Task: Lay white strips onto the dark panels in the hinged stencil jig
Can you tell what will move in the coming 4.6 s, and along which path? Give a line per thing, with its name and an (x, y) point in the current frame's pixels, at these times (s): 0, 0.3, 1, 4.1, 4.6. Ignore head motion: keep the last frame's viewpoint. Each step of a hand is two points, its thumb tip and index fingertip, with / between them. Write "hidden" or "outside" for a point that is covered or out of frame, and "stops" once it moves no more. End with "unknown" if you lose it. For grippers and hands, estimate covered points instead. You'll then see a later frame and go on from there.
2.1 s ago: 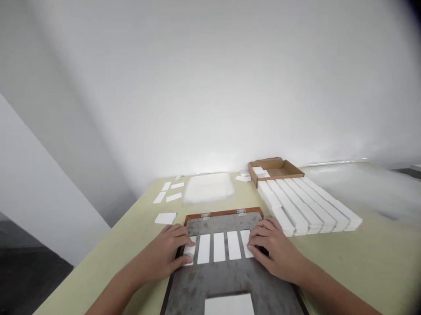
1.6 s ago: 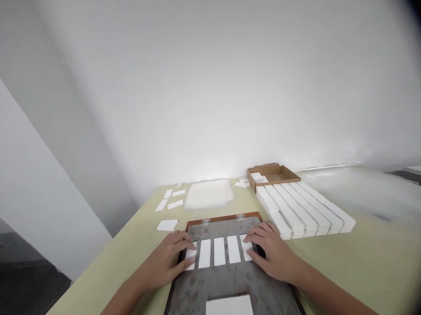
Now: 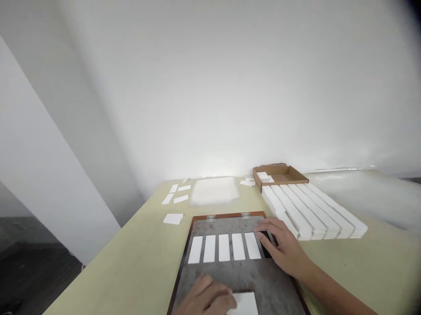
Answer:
hinged metal stencil lid: hidden (234, 261) (226, 187) (224, 183) (224, 183)
right hand: (261, 234)/(256, 233) (275, 217)/(271, 220) (259, 233)/(255, 226) unknown

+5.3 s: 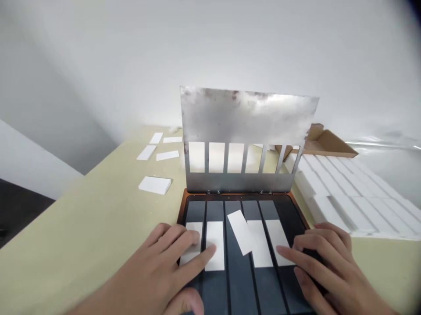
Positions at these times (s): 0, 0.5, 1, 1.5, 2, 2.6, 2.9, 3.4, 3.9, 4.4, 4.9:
white rectangular strip: (241, 232) (241, 232) (242, 233) (239, 242) stops
left hand: (203, 296)/(215, 252) outside outside outside outside outside outside outside outside outside outside
right hand: (304, 265)/(280, 250) (266, 249)/(246, 208) (254, 253)/(235, 212) (245, 265)/(233, 220) (247, 268)/(234, 222) (246, 271)/(234, 225) (246, 272)/(235, 225) (246, 271)/(235, 224) (246, 273)/(234, 226) (245, 273)/(235, 233) (284, 238)/(270, 212)

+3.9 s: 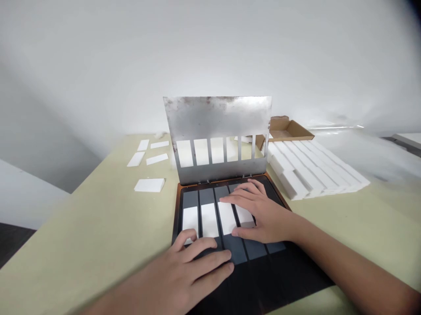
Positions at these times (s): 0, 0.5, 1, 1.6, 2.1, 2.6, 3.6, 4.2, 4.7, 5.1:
left hand: (198, 311)/(233, 270) (208, 314)/(234, 272) outside/(232, 277) (285, 280)/(279, 248) (280, 279)/(276, 249) (279, 279)/(276, 250) (155, 246)/(177, 239) (167, 246)/(182, 244) outside/(178, 276) outside/(188, 262)
right hand: (234, 235)/(222, 204) (234, 235)/(223, 209) (254, 199)/(243, 183) (268, 211)/(257, 185) (267, 223)/(252, 191) (268, 224)/(252, 193) (184, 274)/(185, 236) (174, 300)/(189, 235) (185, 246)/(181, 225) (190, 235)/(173, 214)

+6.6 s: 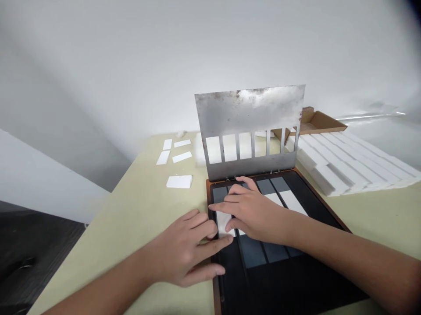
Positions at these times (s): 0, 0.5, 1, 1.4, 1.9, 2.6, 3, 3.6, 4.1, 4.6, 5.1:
left hand: (221, 268)/(231, 239) (213, 254)/(227, 231) (210, 252)/(222, 223) (216, 292)/(231, 243) (218, 284)/(230, 240) (219, 283)/(228, 240) (217, 275)/(227, 238) (215, 259)/(224, 240) (216, 258)/(224, 240) (220, 269)/(226, 243) (229, 260)/(228, 243)
right hand: (225, 226)/(211, 210) (221, 243)/(210, 211) (219, 235)/(209, 213) (225, 220)/(210, 213) (217, 214)/(219, 193) (224, 211)/(216, 207) (230, 214)/(223, 219) (226, 217)/(222, 219) (229, 238)/(236, 247) (237, 205)/(243, 218) (249, 217)/(249, 216)

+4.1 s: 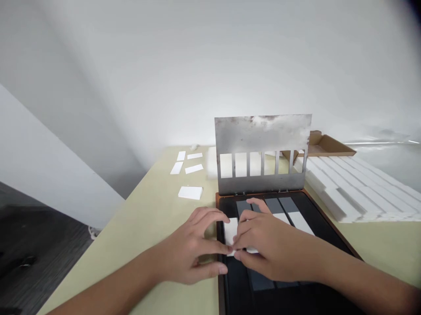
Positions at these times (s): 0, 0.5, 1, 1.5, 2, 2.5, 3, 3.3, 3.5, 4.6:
white rectangular strip: (251, 244) (251, 244) (255, 237) (257, 230) stops
left hand: (225, 273)/(233, 255) (229, 285)/(235, 258) (239, 275)/(238, 258) (245, 279)/(253, 255) (248, 297)/(255, 264) (247, 303)/(254, 265) (248, 308)/(256, 266) stops
right hand: (239, 253)/(245, 263) (249, 220)/(254, 233) (259, 235)/(258, 234) (260, 237)/(266, 238) (259, 249)/(267, 241) (260, 251)/(268, 242) (260, 250)/(267, 242) (260, 250)/(267, 242) (259, 250)/(266, 242) (258, 246)/(266, 239)

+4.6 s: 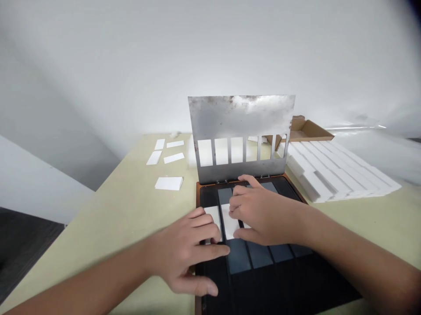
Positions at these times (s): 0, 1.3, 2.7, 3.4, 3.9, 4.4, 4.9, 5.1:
left hand: (219, 297)/(231, 255) (227, 305)/(243, 251) (222, 283)/(235, 243) (223, 266)/(233, 233) (217, 254)/(231, 232) (219, 253)/(231, 233) stops
right hand: (236, 234)/(245, 226) (236, 222)/(238, 220) (238, 214)/(223, 212) (225, 208)/(226, 197) (225, 209)/(227, 196) (229, 206)/(222, 201) (238, 217)/(241, 224) (238, 218)/(241, 225)

